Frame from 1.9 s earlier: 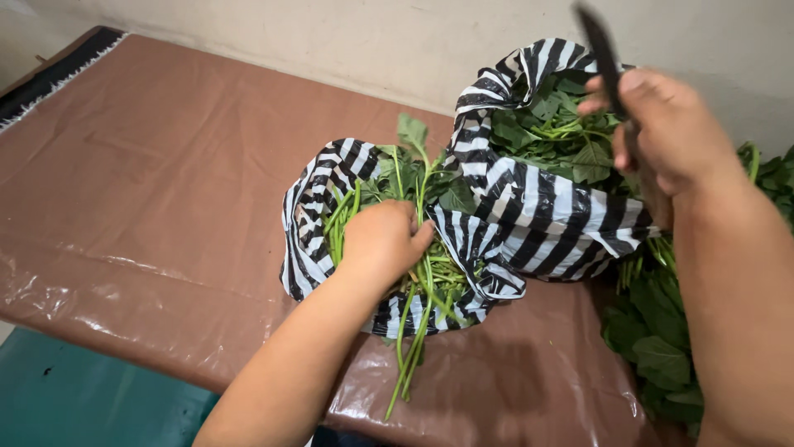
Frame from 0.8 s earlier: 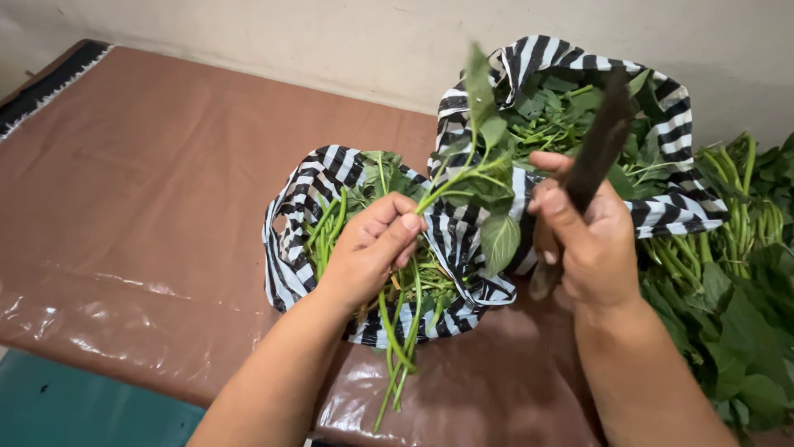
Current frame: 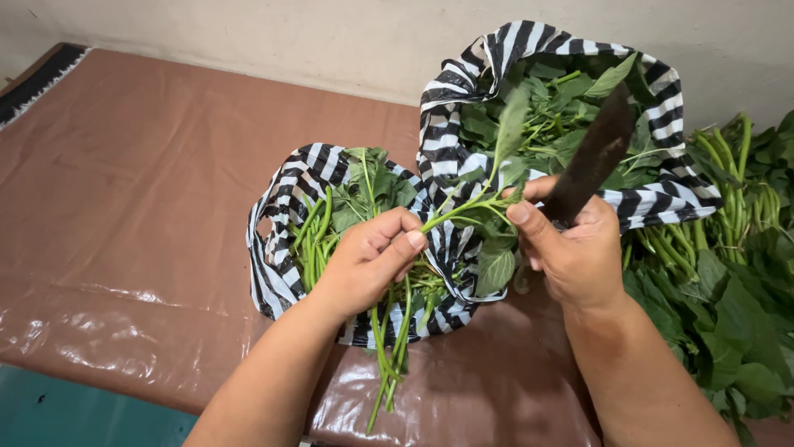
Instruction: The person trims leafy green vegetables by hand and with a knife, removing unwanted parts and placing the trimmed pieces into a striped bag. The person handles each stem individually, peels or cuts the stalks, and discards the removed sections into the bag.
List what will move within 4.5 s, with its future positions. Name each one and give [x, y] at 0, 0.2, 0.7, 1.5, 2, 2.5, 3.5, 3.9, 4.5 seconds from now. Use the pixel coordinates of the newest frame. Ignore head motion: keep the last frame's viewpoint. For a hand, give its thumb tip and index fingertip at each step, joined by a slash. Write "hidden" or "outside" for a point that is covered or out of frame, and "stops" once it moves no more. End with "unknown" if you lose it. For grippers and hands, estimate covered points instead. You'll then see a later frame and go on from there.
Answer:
dark-bladed knife with wooden handle: [573, 192] [575, 192] [528, 207] [502, 207] [517, 198] [542, 187] [620, 150] [493, 214] [511, 207]
long green stem with broad leaves: [424, 228] [425, 230] [423, 220] [449, 241] [464, 250] [467, 247] [435, 222] [433, 224] [431, 233]
left hand: [422, 239]/[418, 250] [422, 240]/[420, 251] [418, 234]/[413, 245] [444, 248]/[452, 264] [461, 269]/[473, 251] [463, 271]/[469, 248] [432, 236]/[438, 217] [437, 233]/[439, 234] [428, 254]/[430, 260]
right hand: [517, 208]/[517, 198] [522, 206]/[525, 195] [554, 201]/[500, 172] [526, 199]/[498, 193] [540, 189]/[512, 193] [572, 175]/[542, 181] [670, 122]/[629, 94] [519, 204]/[468, 187] [536, 184]/[481, 179]

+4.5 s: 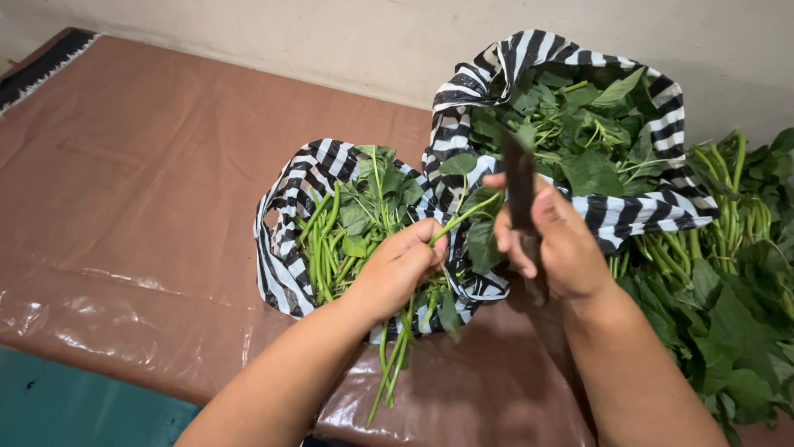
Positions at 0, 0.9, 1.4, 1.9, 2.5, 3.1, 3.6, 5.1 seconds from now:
dark-bladed knife with wooden handle: [522, 211] [504, 208] [523, 194] [513, 199] [518, 199] [515, 206] [498, 218] [489, 205]
long green stem with broad leaves: [440, 233] [461, 236] [479, 246] [485, 254] [482, 252] [464, 239] [465, 242] [462, 235]
left hand: [437, 254]/[438, 260] [453, 249]/[473, 257] [476, 273]/[478, 270] [485, 288]/[469, 284] [481, 283]/[465, 285] [460, 260]/[448, 264] [463, 255]/[454, 259] [458, 250]/[469, 232]
right hand: [550, 189]/[493, 182] [523, 202]/[505, 203] [540, 186]/[525, 191] [527, 190]/[517, 195] [540, 188]/[511, 195] [536, 203]/[501, 195] [517, 210]/[491, 209] [508, 207]/[485, 201]

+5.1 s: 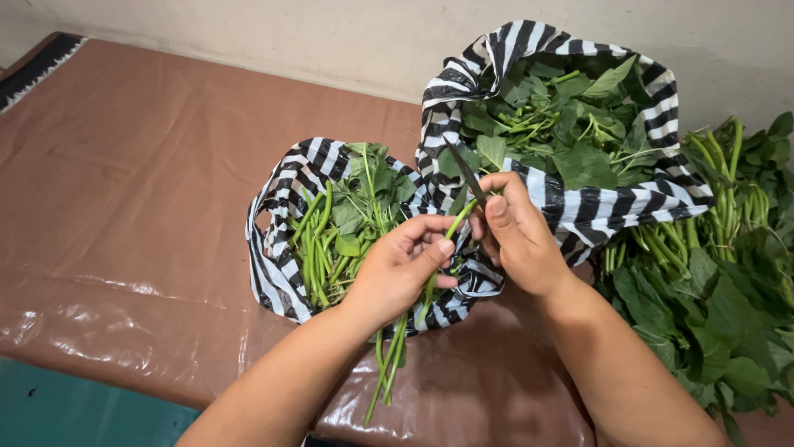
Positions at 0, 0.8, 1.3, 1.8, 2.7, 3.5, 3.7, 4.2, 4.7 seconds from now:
dark-bladed knife with wooden handle: [479, 199] [503, 187] [544, 177] [458, 214] [474, 208] [499, 200] [604, 102] [575, 83] [457, 206]
left hand: [449, 245]/[460, 227] [450, 245]/[457, 228] [440, 236]/[445, 222] [443, 238]/[449, 228] [441, 236]/[448, 226] [450, 252]/[443, 243] [372, 206]/[365, 203] [367, 199]/[348, 202] [391, 238]/[368, 221]
right hand: [497, 200]/[475, 195] [521, 182]/[504, 188] [570, 168]/[545, 169] [478, 217]/[460, 212] [494, 212]/[474, 201] [525, 193]/[508, 194] [647, 86]/[615, 91] [600, 39]/[570, 52] [441, 223]/[438, 215]

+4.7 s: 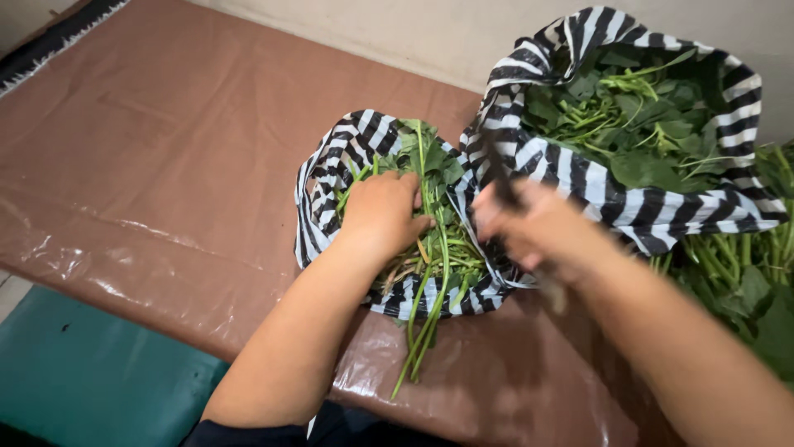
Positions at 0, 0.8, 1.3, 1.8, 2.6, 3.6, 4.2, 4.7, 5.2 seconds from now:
dark-bladed knife with wooden handle: [509, 199] [471, 214] [573, 172] [555, 207] [663, 186] [575, 197] [588, 185] [569, 192] [518, 209]
long green stem with small leaves: [444, 255] [462, 258] [552, 209] [496, 206] [474, 219] [484, 232] [512, 245] [394, 179] [388, 178]
left hand: [432, 223]/[411, 204] [435, 228]/[407, 208] [434, 225]/[417, 199] [490, 224]/[478, 213] [465, 227]/[483, 218] [476, 238]/[491, 254] [498, 254]/[505, 257] [390, 160]/[401, 144] [387, 152]/[397, 136]
right hand: [490, 214]/[486, 205] [454, 235]/[465, 201] [539, 189]/[551, 162] [498, 215]/[513, 196] [716, 172]/[628, 141] [598, 222]/[580, 172] [598, 180]/[596, 147] [585, 193]/[558, 170] [520, 217]/[499, 185]

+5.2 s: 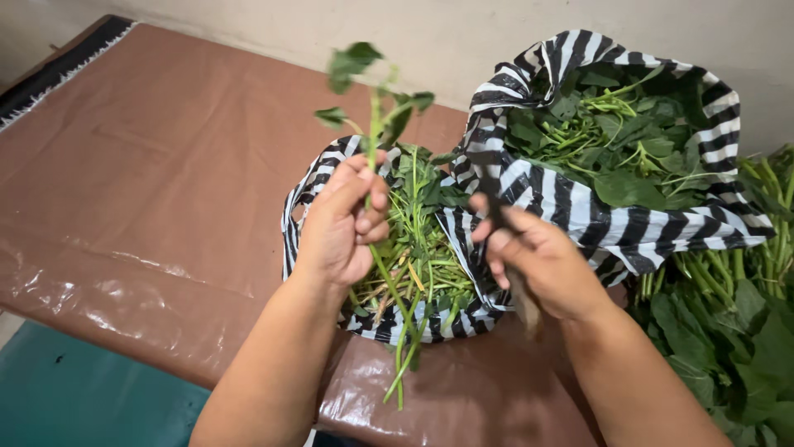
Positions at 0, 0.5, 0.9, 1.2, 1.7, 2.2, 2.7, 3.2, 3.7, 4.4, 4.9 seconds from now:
dark-bladed knife with wooden handle: [500, 223] [623, 184] [553, 193] [554, 196] [553, 194] [546, 199] [536, 199] [537, 199] [555, 196] [512, 216] [522, 216]
long green stem with small leaves: [370, 199] [432, 220] [459, 240] [466, 245] [488, 257] [483, 253] [499, 266] [508, 277] [462, 236] [475, 249] [478, 251]
left hand: [368, 174]/[378, 159] [425, 217]/[440, 199] [448, 238]/[468, 224] [461, 242]/[477, 227] [482, 263]/[492, 237] [476, 259]/[487, 234] [492, 275]/[496, 245] [501, 290]/[509, 254] [461, 239]/[468, 216] [471, 246]/[477, 230] [474, 249]/[487, 228]
right hand: [501, 231]/[480, 200] [633, 201]/[609, 147] [575, 203]/[545, 177] [572, 203]/[546, 196] [569, 201]/[551, 201] [561, 204]/[541, 196] [552, 202]/[542, 204] [552, 203]/[539, 214] [571, 203]/[558, 191] [531, 223]/[504, 204] [544, 223]/[518, 214]

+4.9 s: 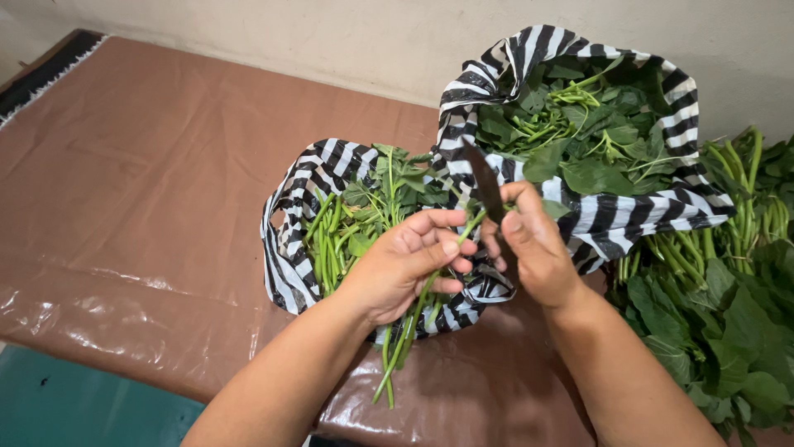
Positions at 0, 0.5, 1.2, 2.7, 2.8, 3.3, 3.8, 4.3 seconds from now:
dark-bladed knife with wooden handle: [494, 209] [513, 198] [510, 200] [511, 199] [529, 190] [524, 195] [483, 207] [516, 192]
long green stem with small leaves: [454, 246] [465, 260] [447, 247] [458, 257] [462, 261] [460, 256] [451, 258] [469, 265]
left hand: [450, 244]/[463, 222] [461, 260]/[476, 237] [446, 245]/[462, 221] [455, 256]/[470, 233] [459, 264]/[474, 238] [457, 254]/[466, 230] [451, 252]/[465, 234] [462, 269]/[478, 246]
right hand: [514, 214]/[491, 208] [530, 203]/[516, 199] [527, 211]/[504, 192] [529, 208]/[512, 192] [546, 197]/[528, 183] [541, 207]/[524, 188] [505, 220]/[486, 203] [532, 193]/[525, 193]

